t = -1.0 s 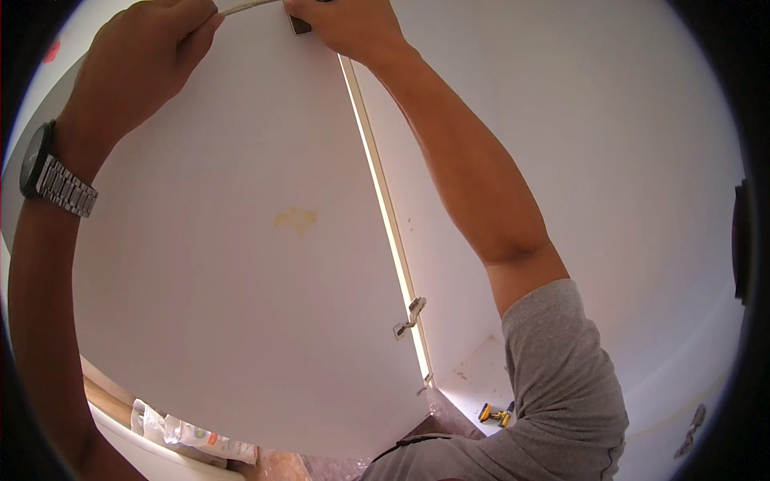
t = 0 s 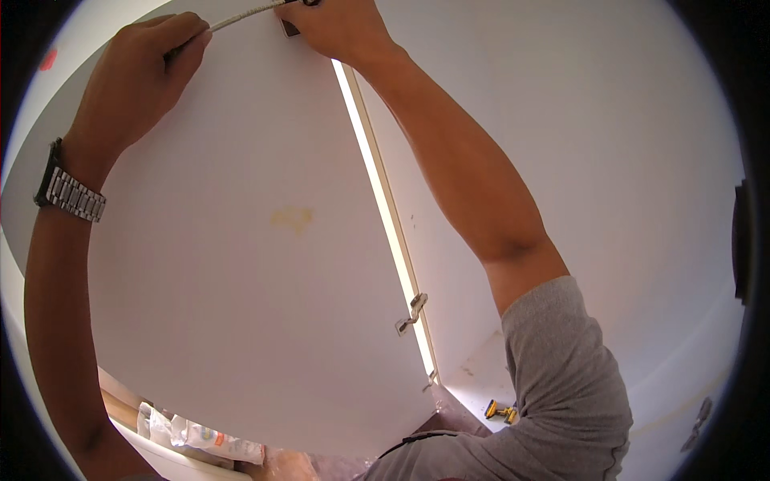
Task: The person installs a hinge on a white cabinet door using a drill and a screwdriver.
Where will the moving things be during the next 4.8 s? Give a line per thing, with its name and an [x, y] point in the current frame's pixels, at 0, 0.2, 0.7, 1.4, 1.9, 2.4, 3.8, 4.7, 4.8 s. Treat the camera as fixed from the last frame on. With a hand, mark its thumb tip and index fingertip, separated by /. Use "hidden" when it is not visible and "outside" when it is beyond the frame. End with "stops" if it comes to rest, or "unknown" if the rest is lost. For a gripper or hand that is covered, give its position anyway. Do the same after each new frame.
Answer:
flexible-shaft screwdriver: [211, 30] [197, 36] [218, 23] [232, 15] [164, 67] [98, 205] [217, 458] [219, 376] [220, 372]
white cabinet door: [235, 228] [237, 224] [231, 231] [243, 223] [218, 227] [228, 224] [340, 369] [331, 347] [329, 342]
left hand: [200, 37]/[197, 31] [185, 43]/[186, 39] [191, 28]/[204, 18] [210, 26]/[214, 24] [147, 84]/[150, 71] [100, 246]/[102, 218] [220, 444]/[223, 445] [221, 360]/[219, 370] [220, 355]/[219, 365]
right hand: [287, 5]/[306, 12] [286, 1]/[303, 12] [287, 3]/[302, 13] [307, 1]/[318, 9] [262, 19]/outside [351, 212]/[367, 173] [388, 291]/[400, 291] [405, 290]/[418, 296] [403, 291]/[417, 296]

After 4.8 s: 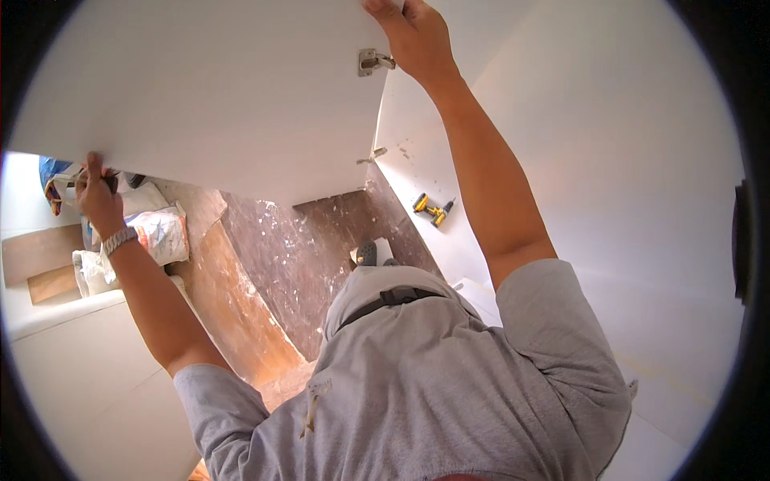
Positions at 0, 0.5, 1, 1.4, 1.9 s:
flexible-shaft screwdriver: [94, 180] [185, 267] [198, 253] [208, 236] [162, 183]
white cabinet door: [223, 84] [239, 115] [209, 71] [171, 39] [185, 31]
left hand: [90, 155]/[93, 170] [191, 252]/[198, 253] [197, 248]/[205, 251] [202, 228]/[208, 225] [160, 170]/[159, 159]
right hand: outside/[382, 20] outside/[375, 11] [318, 2]/[349, 16] outside/[367, 2] outside

